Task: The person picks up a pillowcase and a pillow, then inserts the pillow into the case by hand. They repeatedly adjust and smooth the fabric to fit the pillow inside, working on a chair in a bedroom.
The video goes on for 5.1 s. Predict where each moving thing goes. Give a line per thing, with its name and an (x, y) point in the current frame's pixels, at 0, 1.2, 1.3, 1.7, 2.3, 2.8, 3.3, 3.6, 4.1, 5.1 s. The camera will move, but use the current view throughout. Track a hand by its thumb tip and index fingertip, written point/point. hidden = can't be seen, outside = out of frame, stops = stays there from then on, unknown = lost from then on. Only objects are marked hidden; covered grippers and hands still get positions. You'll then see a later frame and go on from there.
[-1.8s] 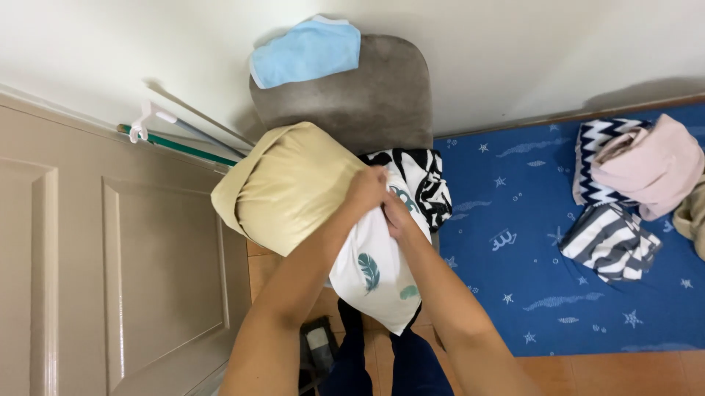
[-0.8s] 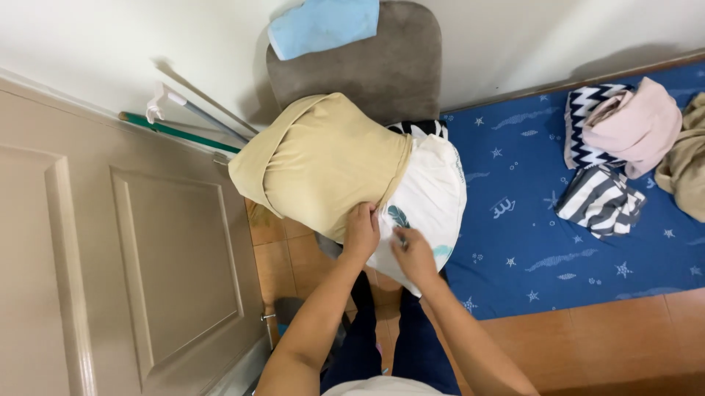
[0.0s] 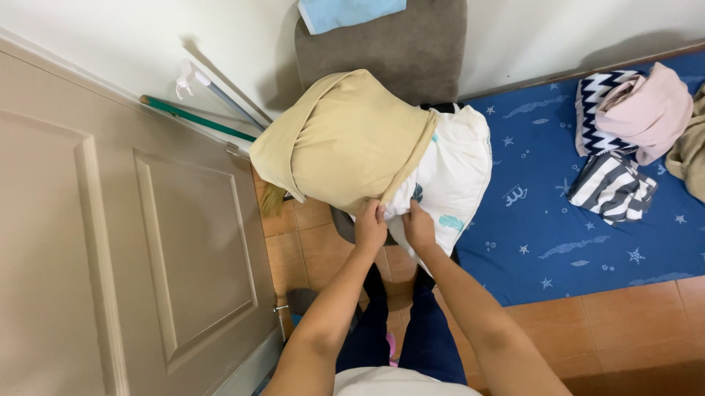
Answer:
beige pillowcase: (346, 143) (335, 168) (341, 166) (350, 149) (327, 175) (319, 170) (319, 171) (320, 163) (356, 149) (364, 127)
white pillow with teal leaf print: (446, 176) (472, 192) (475, 188) (475, 169) (461, 174) (441, 167) (433, 171) (438, 161) (487, 157) (486, 137)
left hand: (383, 207)/(381, 205) (436, 149)/(435, 140) (443, 158)/(449, 151) (424, 178)/(414, 168) (446, 150)/(450, 143) (393, 155)/(386, 138) (395, 187)/(385, 184) (404, 164)/(401, 161) (438, 136)/(434, 131) (453, 137)/(448, 119)
right hand: (405, 213)/(412, 200) (430, 221)/(438, 184) (439, 207)/(438, 180) (439, 172)/(440, 158) (417, 174)/(413, 166) (442, 178)/(438, 158) (425, 188)/(424, 160) (429, 161)/(442, 141) (469, 141)/(484, 107) (457, 113)/(469, 75)

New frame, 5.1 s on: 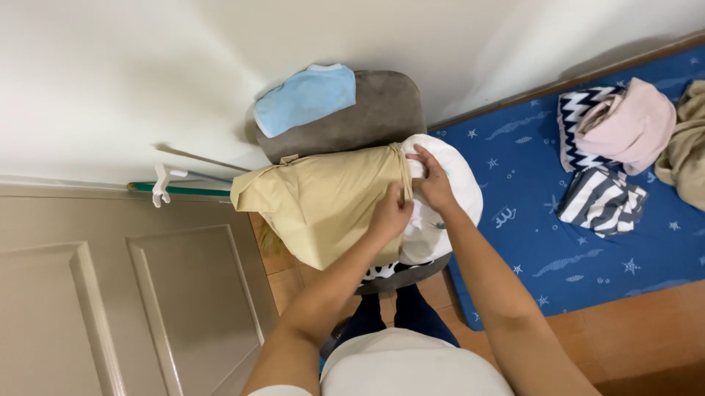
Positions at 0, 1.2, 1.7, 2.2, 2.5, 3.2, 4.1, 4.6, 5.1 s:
beige pillowcase: (327, 204) (326, 205) (328, 248) (304, 255) (298, 265) (347, 253) (313, 249) (332, 232) (324, 248)
white pillow with teal leaf print: (439, 200) (439, 183) (438, 232) (426, 239) (424, 269) (450, 264) (429, 277) (423, 290) (423, 279)
left hand: (409, 204)/(403, 185) (404, 234)/(400, 236) (383, 226)/(385, 217) (417, 242)/(430, 241) (405, 254)/(419, 241) (397, 275)/(382, 268) (419, 237)/(418, 222) (397, 230)/(396, 212) (400, 254)/(404, 239)
right hand: (410, 181)/(416, 145) (434, 230)/(436, 223) (409, 252)/(402, 225) (401, 255)/(393, 243) (383, 268)/(384, 252) (425, 243)/(430, 228) (404, 221)/(397, 215) (411, 309)/(420, 268) (406, 259)/(410, 251)

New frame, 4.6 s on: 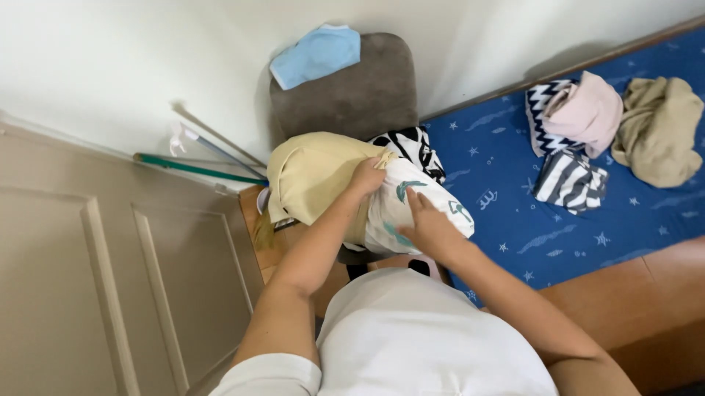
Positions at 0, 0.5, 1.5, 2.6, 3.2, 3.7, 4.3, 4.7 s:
beige pillowcase: (319, 176) (313, 185) (312, 167) (319, 163) (318, 158) (331, 182) (331, 183) (320, 172)
white pillow with teal leaf print: (412, 206) (409, 216) (411, 203) (416, 174) (415, 175) (427, 186) (429, 177) (419, 168)
left hand: (383, 170)/(381, 156) (388, 184)/(390, 174) (391, 167)/(404, 154) (387, 189)/(386, 182) (375, 202)/(372, 199) (387, 197)/(385, 196) (394, 210)/(390, 206) (362, 196)/(361, 196)
right hand: (401, 224)/(408, 186) (392, 196)/(395, 192) (406, 205)/(408, 179) (388, 163)/(385, 164) (380, 136)/(380, 138) (408, 157)/(408, 145) (408, 215)/(400, 204) (390, 184)/(395, 170)

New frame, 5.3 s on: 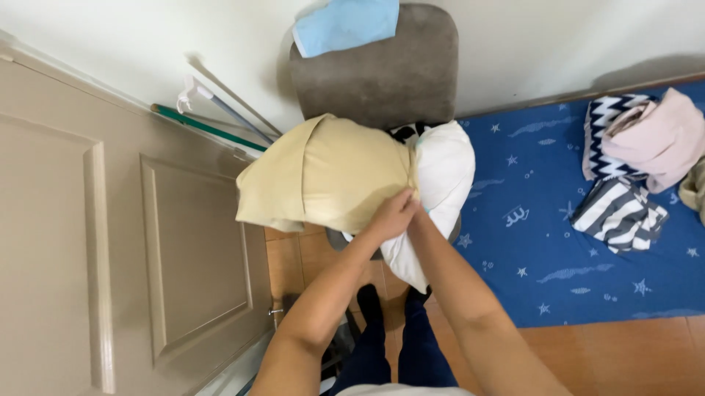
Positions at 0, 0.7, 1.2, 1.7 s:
beige pillowcase: (333, 176) (324, 171) (315, 179) (299, 185)
white pillow with teal leaf print: (437, 192) (424, 177) (417, 181) (406, 226)
left hand: (414, 200)/(412, 196) (391, 179)/(393, 163) (377, 221)/(374, 210) (357, 212)/(361, 209)
right hand: (402, 184)/(396, 184) (382, 242)/(384, 221) (400, 218)/(386, 203) (390, 217)/(386, 204)

